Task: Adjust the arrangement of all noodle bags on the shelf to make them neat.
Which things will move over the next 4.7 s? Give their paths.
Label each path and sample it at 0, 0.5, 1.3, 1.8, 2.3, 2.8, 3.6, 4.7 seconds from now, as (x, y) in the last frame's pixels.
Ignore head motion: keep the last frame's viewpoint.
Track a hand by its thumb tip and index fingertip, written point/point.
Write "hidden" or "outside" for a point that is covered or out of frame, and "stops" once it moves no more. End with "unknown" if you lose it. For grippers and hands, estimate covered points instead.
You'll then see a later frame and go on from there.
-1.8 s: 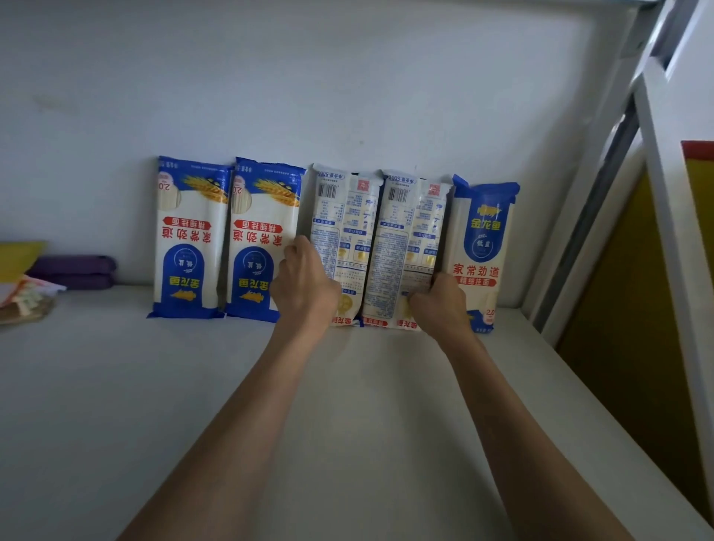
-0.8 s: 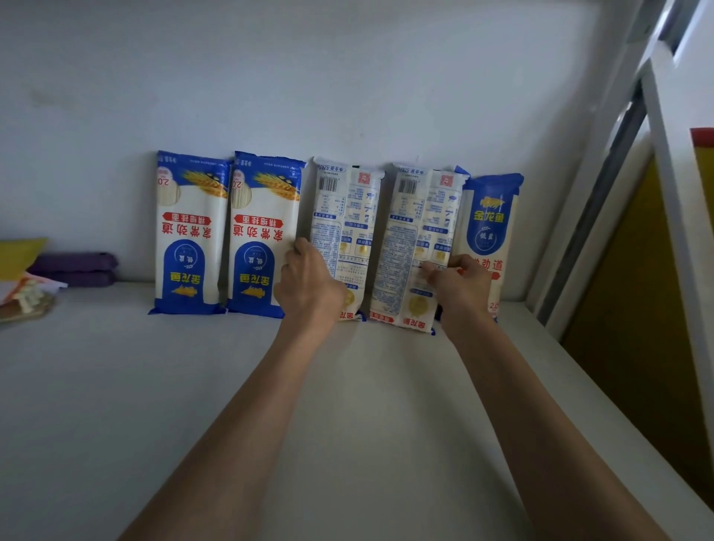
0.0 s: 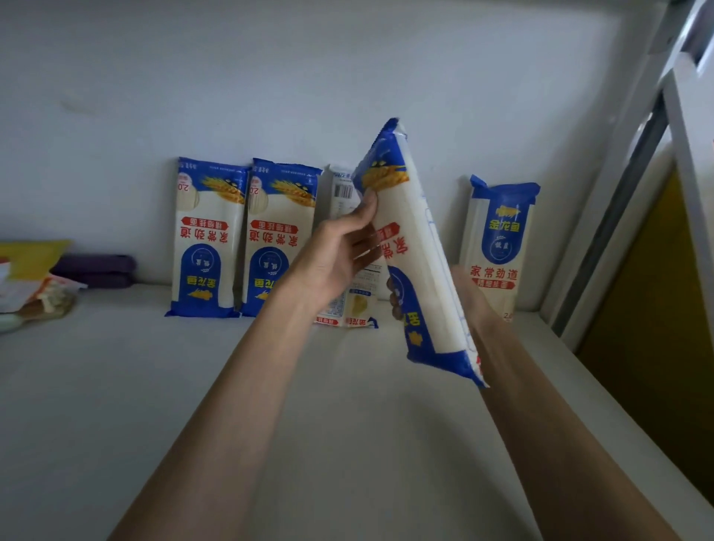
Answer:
blue and white noodle bag: (418, 257) (392, 284) (376, 218) (414, 248) (426, 257) (428, 263) (429, 257) (426, 245)
left hand: (382, 201)/(392, 205) (390, 227)/(382, 207) (330, 187)/(306, 185) (363, 245)/(325, 202) (418, 286)/(409, 269) (429, 309)/(418, 285) (409, 306)/(392, 284) (409, 310)/(417, 288)
right hand: (410, 277)/(388, 283) (382, 278)/(364, 294) (448, 224)/(440, 227) (484, 196)/(481, 213) (445, 181)/(461, 196) (460, 256)/(463, 250) (433, 301)/(441, 285) (422, 298)/(419, 295)

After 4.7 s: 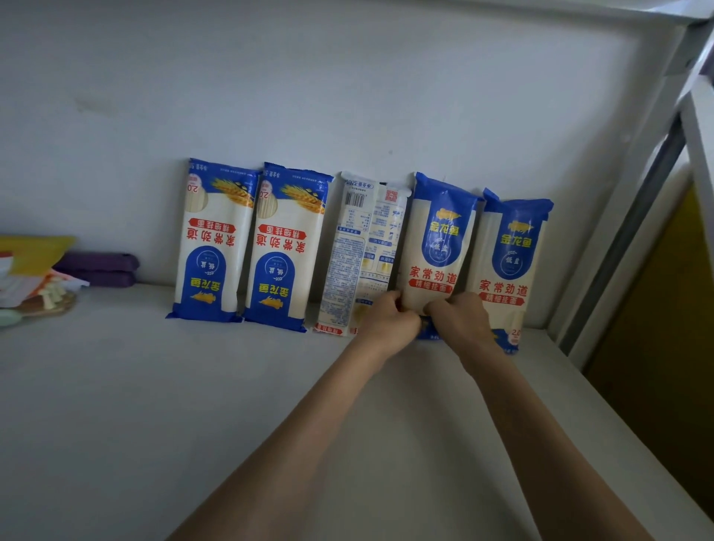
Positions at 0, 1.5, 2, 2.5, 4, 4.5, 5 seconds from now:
blue and white noodle bag: (363, 255) (368, 259) (403, 249) (368, 269) (421, 251) (402, 258) (375, 262)
left hand: (416, 322)/(424, 300) (374, 249)/(366, 237) (375, 230)/(377, 235) (378, 220)/(382, 226) (419, 269)/(403, 225) (391, 278)/(383, 259) (361, 329)/(354, 289)
right hand: (429, 311)/(426, 308) (393, 273)/(386, 284) unknown

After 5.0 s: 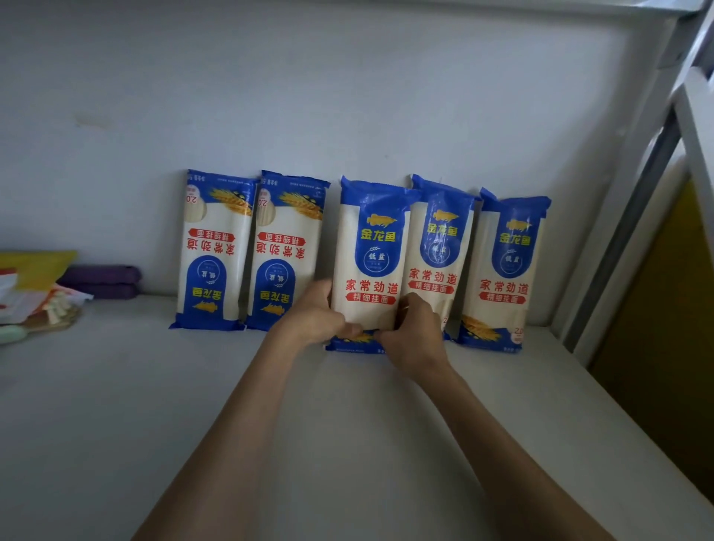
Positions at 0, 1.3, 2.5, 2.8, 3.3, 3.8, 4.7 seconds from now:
blue and white noodle bag: (374, 265) (356, 257) stops
blue and white noodle bag: (284, 251) (284, 251) (271, 256) (265, 251) (299, 221) (341, 269) (255, 261)
left hand: (363, 333)/(354, 293) (331, 290)/(322, 269) (267, 243)/(258, 237) (258, 236)/(247, 225) (282, 225)/(289, 223) (310, 267)/(315, 233) (274, 310)/(272, 281)
right hand: (378, 334)/(390, 304) (367, 312)/(368, 295) (320, 295)/(319, 281) (332, 269)/(336, 270) (345, 214)/(339, 210) (355, 212)/(361, 227) (285, 336)/(300, 308)

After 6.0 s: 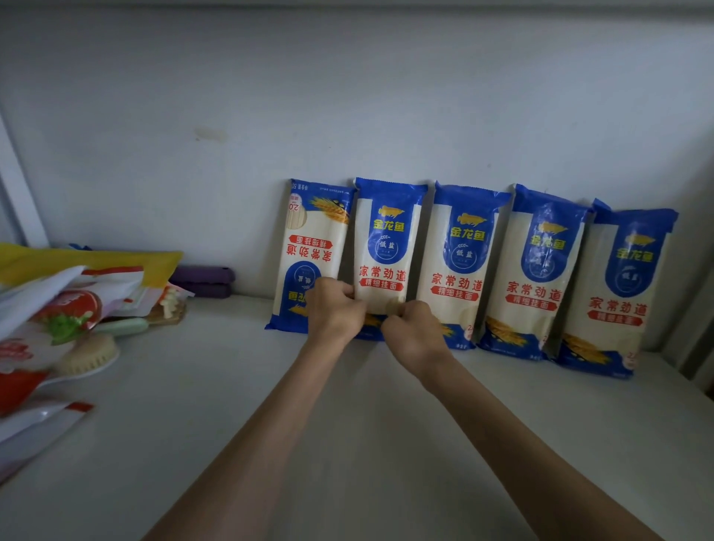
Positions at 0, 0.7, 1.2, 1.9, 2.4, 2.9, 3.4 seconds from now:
blue and white noodle bag: (384, 259) (353, 254) stops
blue and white noodle bag: (311, 257) (301, 257) (299, 263) (300, 227) (361, 220) (316, 259) (310, 258)
left hand: (357, 299)/(360, 295) (272, 245)/(299, 265) (305, 244)/(300, 247) (307, 215)/(304, 218) (322, 223)/(269, 215) (333, 286)/(327, 271) (305, 317)/(302, 287)
right hand: (391, 327)/(383, 317) (315, 304)/(320, 289) (330, 304)/(336, 286) (355, 243)/(365, 253) (415, 187)/(428, 193) (341, 279)/(355, 264) (335, 321)/(337, 300)

